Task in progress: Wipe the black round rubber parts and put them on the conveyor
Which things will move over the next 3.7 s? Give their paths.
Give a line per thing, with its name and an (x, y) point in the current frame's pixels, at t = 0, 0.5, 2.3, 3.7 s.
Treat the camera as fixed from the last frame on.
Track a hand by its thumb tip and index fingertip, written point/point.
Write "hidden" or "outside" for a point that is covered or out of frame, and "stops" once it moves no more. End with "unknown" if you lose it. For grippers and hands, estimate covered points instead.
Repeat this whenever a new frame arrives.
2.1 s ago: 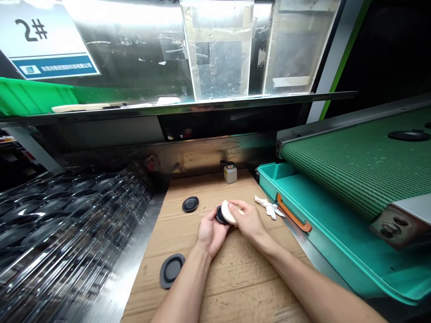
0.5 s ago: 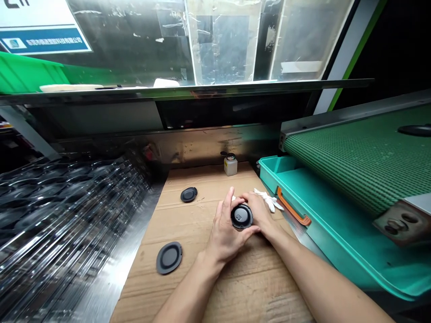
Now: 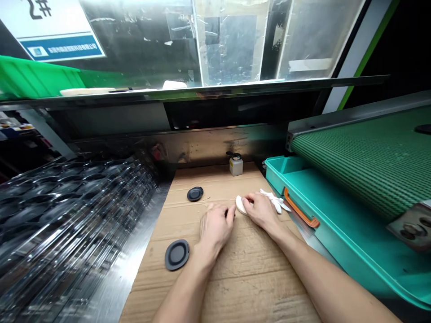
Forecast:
black round rubber part: (227, 214) (208, 212) hidden hidden
left hand: (238, 210)/(234, 215) (213, 220)/(215, 198) unknown

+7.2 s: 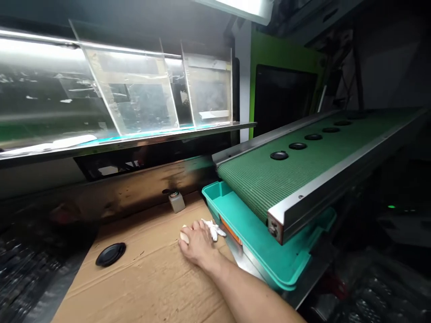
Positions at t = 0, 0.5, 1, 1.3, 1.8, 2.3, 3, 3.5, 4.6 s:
white round wiping pad: (184, 236) (183, 235) (181, 234) (181, 234) (145, 262) (143, 281) (150, 271) hidden (159, 273)
black round rubber part: (279, 155) (277, 153) (229, 179) (155, 270) (153, 272) (158, 267) (159, 274) (163, 268) (160, 268)

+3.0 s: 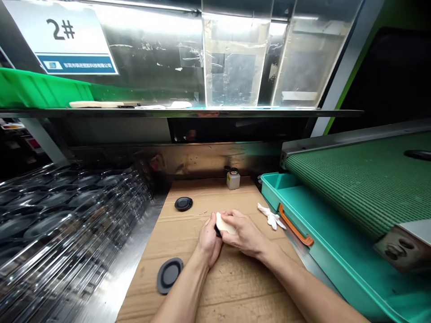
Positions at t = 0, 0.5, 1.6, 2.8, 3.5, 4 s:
white round wiping pad: (223, 224) hidden (229, 230) (242, 208) (221, 230) (240, 212)
black round rubber part: (219, 230) (223, 227) (220, 226) (219, 224) (224, 225) (228, 225)
left hand: (217, 213)/(224, 212) (218, 212)/(226, 212) (216, 214)/(224, 211) (213, 214)/(223, 210) (218, 214)/(226, 212) (236, 226)/(228, 208)

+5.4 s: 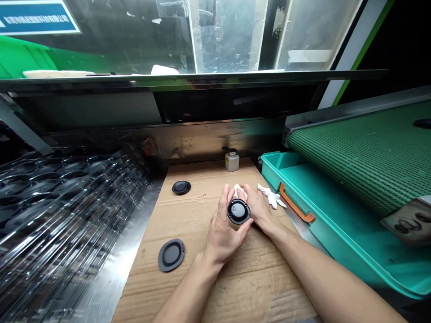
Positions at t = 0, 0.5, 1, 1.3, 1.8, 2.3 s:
white round wiping pad: (238, 191) (226, 201) (225, 202) (238, 196) stops
black round rubber part: (238, 212) (220, 208) (221, 208) (215, 208) (221, 217) (221, 214)
left hand: (249, 221)/(227, 187) (212, 196)/(224, 198) (213, 195)/(224, 201) (224, 199)/(225, 201) (234, 220)/(221, 211) (233, 220)/(223, 198)
right hand: (240, 190)/(241, 187) (227, 203)/(227, 193) (229, 200)/(228, 192) (240, 192)/(240, 187) stops

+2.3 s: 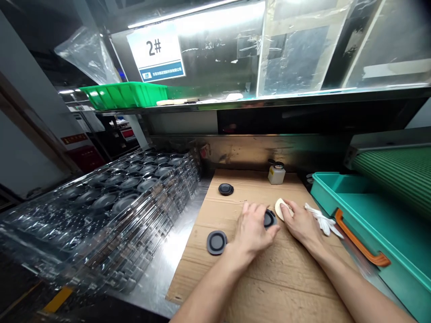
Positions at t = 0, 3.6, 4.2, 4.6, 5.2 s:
white round wiping pad: (281, 209) (297, 201) (268, 207) (273, 198) (269, 206)
black round rubber part: (267, 218) hidden (221, 238) stops
right hand: (284, 205)/(283, 201) (299, 201)/(294, 203) (271, 206)/(270, 195) stops

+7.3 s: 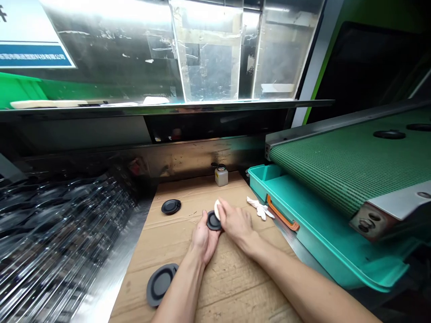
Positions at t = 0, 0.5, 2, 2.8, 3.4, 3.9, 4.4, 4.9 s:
white round wiping pad: (218, 209) (219, 207) (219, 213) (229, 208) (228, 207) (230, 210) stops
black round rubber part: (215, 221) (215, 222) (215, 221) (218, 222) (233, 225) (228, 233) (222, 242) (173, 205)
left hand: (207, 212)/(218, 209) (209, 213)/(218, 210) (207, 213)/(217, 210) (212, 215)/(221, 210) (244, 236)/(222, 204) (237, 229)/(233, 233) (230, 249)/(224, 237) (174, 213)/(176, 193)
right hand: (217, 215)/(217, 206) (221, 211)/(222, 202) (219, 215)/(217, 213) (232, 203)/(231, 202) stops

